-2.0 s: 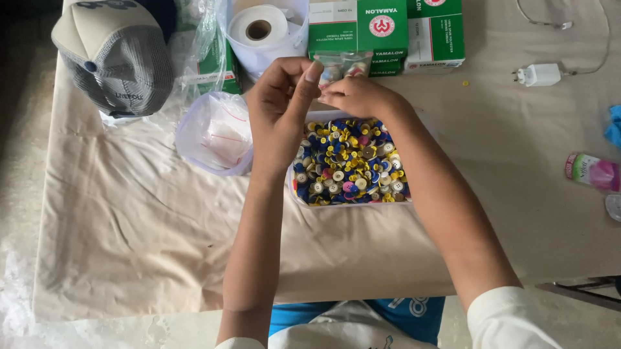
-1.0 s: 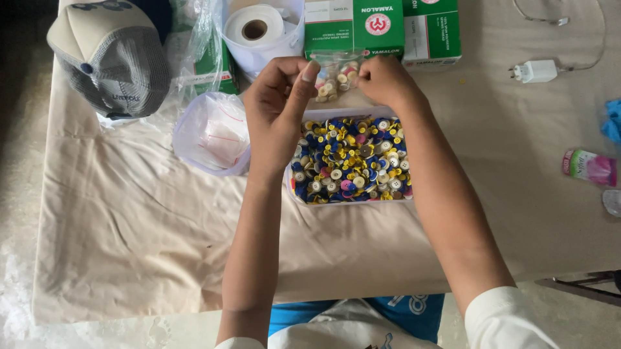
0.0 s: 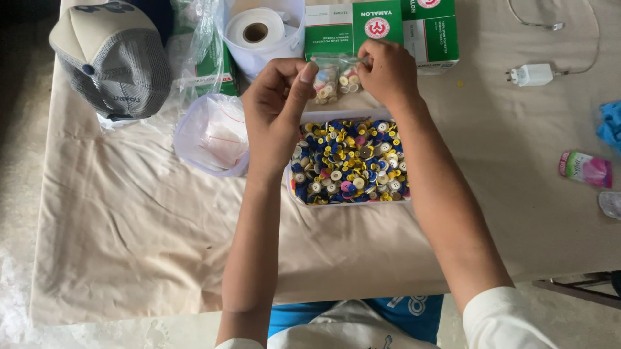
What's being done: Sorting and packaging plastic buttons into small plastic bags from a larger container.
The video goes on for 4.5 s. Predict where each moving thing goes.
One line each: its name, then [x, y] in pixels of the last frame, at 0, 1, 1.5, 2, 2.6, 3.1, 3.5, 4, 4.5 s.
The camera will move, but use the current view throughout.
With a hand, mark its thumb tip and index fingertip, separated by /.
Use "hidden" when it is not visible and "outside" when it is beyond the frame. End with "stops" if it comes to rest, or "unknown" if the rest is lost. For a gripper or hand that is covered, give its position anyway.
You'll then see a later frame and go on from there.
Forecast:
small clear zip bag: hidden hidden hidden hidden hidden [222, 122] [340, 132] stops
left hand: [310, 71]/[312, 75] [256, 139]/[219, 122] [208, 127]/[193, 118] [191, 147]/[181, 131] [252, 119]/[212, 106] [223, 120]/[217, 102] [346, 144]/[353, 140] [347, 147]/[344, 148] [351, 153]/[350, 149]
right hand: [359, 62]/[360, 60] [355, 141]/[360, 136] [356, 140]/[360, 136] [356, 139]/[358, 137] [357, 138]/[359, 135] [358, 138]/[359, 135] [354, 133]/[357, 126] [353, 140]/[349, 118] [357, 150]/[352, 126]

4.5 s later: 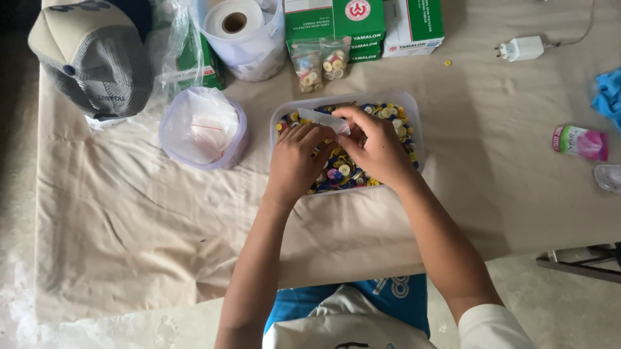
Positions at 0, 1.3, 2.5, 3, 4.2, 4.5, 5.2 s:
small clear zip bag: [324, 121] [333, 140] [343, 147] [337, 144] [333, 147] stops
left hand: [336, 141]/[334, 136] [306, 121]/[309, 128] [356, 164]/[348, 120] [348, 158]/[341, 123] [342, 147]/[340, 137] [343, 150]/[339, 143] [348, 152]/[338, 140]
right hand: [341, 138]/[334, 113] [361, 133]/[353, 132] [359, 139]/[353, 127] [355, 137]/[358, 120] [347, 155]/[340, 148] [348, 150]/[342, 150] [348, 145]/[341, 145]

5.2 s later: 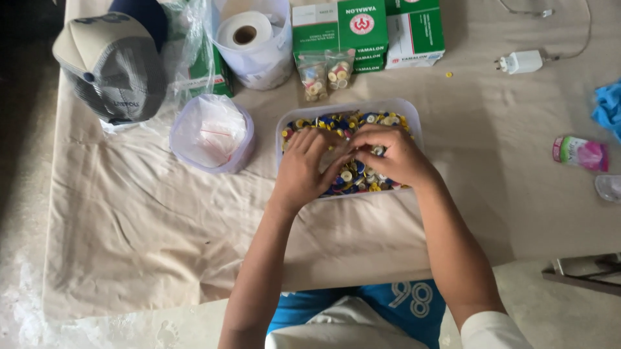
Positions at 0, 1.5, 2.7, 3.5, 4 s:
small clear zip bag: [336, 154] [345, 135] [323, 144] [260, 140] [260, 141]
left hand: [352, 157]/[341, 145] [322, 137]/[324, 120] [340, 142]/[329, 128] [228, 127]/[259, 100] [226, 130]/[258, 102]
right hand: [352, 150]/[345, 151] [365, 134]/[367, 142] [358, 141]/[350, 114] [361, 142]/[347, 130] [306, 189]/[296, 161]

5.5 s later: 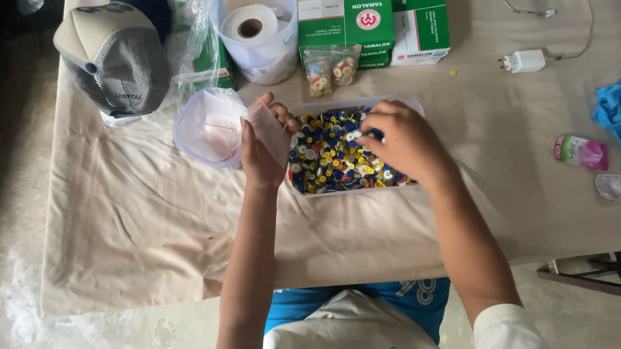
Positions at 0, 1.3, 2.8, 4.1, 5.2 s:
small clear zip bag: [268, 132] [290, 132] [310, 124] [305, 145] [315, 114]
left hand: [241, 123]/[268, 94] [278, 126]/[287, 98] [319, 134]/[309, 104] [327, 136]/[297, 140] [325, 130]/[319, 136]
right hand: [363, 138]/[362, 131] [355, 128]/[348, 118] [355, 125]/[354, 124] [331, 137]/[315, 129] [353, 133]/[360, 113]

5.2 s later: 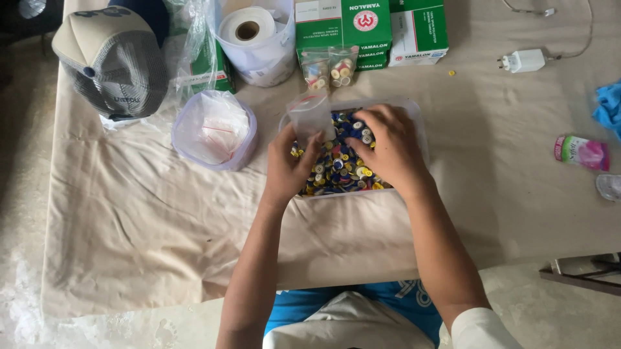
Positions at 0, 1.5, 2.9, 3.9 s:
small clear zip bag: [311, 118] [306, 124] [310, 134] [313, 133]
left hand: [321, 134]/[316, 140] [319, 133]/[313, 136] [322, 143]/[312, 109] [330, 145]/[313, 112]
right hand: [351, 137]/[357, 117] [341, 140]/[329, 136] [342, 127]/[338, 122] [377, 111]/[373, 96]

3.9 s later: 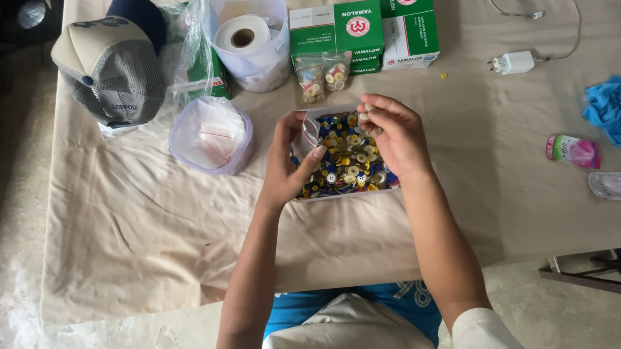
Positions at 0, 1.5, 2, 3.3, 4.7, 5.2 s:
small clear zip bag: [307, 136] [301, 150] [337, 103] [301, 121] [271, 114] [271, 117]
pinch of white buttons: [366, 118] hidden hidden hidden [279, 137] [282, 137]
left hand: [323, 146]/[307, 115] [323, 142]/[308, 147] [345, 131]/[335, 129] [312, 118]/[315, 120] [239, 120]/[276, 94] [245, 118]/[282, 88]
right hand: [370, 113]/[365, 99] [314, 170]/[310, 144] [344, 131]/[339, 129] [331, 156]/[330, 134] [314, 187]/[307, 156] [339, 143]/[322, 131]

